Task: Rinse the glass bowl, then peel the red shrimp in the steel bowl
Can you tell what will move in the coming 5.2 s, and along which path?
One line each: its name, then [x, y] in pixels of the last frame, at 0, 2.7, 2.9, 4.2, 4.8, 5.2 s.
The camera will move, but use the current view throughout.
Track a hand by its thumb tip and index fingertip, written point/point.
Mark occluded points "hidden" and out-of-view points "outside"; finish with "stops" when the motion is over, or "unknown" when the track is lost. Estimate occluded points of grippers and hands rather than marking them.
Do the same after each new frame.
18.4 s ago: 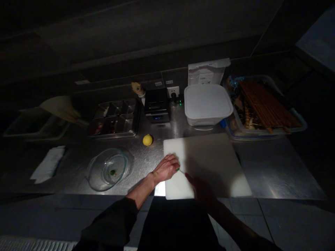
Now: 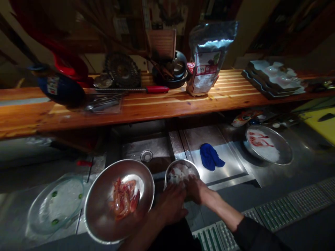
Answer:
small steel bowl of white paper scraps: [182, 178] [181, 185] stops
red shrimp: hidden hidden hidden [107, 207] [99, 210] [101, 212]
left hand: [185, 213]/[187, 187] [97, 184]/[102, 173] [89, 203]/[93, 191] [112, 208]/[110, 216] [100, 211]/[104, 214] [105, 209]/[104, 217]
right hand: [190, 191]/[183, 185] [125, 186]/[125, 184] [125, 193]/[127, 194] [110, 214]/[110, 211] [96, 219]/[102, 214] [91, 214]/[97, 212]

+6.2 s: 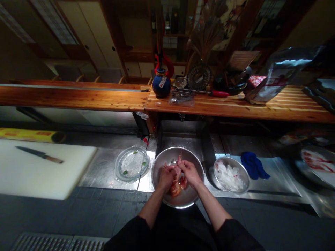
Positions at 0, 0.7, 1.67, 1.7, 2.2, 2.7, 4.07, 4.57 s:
red shrimp: [179, 165] [174, 173] [175, 177] [175, 177] [175, 174] [174, 173] [173, 168] [139, 161]
left hand: [179, 169]/[178, 170] [178, 171]/[175, 172] [179, 170]/[177, 171] [179, 171]/[177, 171] [176, 173]/[175, 172] [176, 172]/[174, 170] [173, 166]/[174, 165] [152, 170]/[155, 171]
right hand: [178, 162]/[177, 166] [176, 172]/[177, 173] [178, 171]/[176, 172] [179, 172]/[176, 172] [176, 172]/[174, 172] [177, 169]/[177, 170] [172, 165]/[176, 170] [141, 155]/[147, 161]

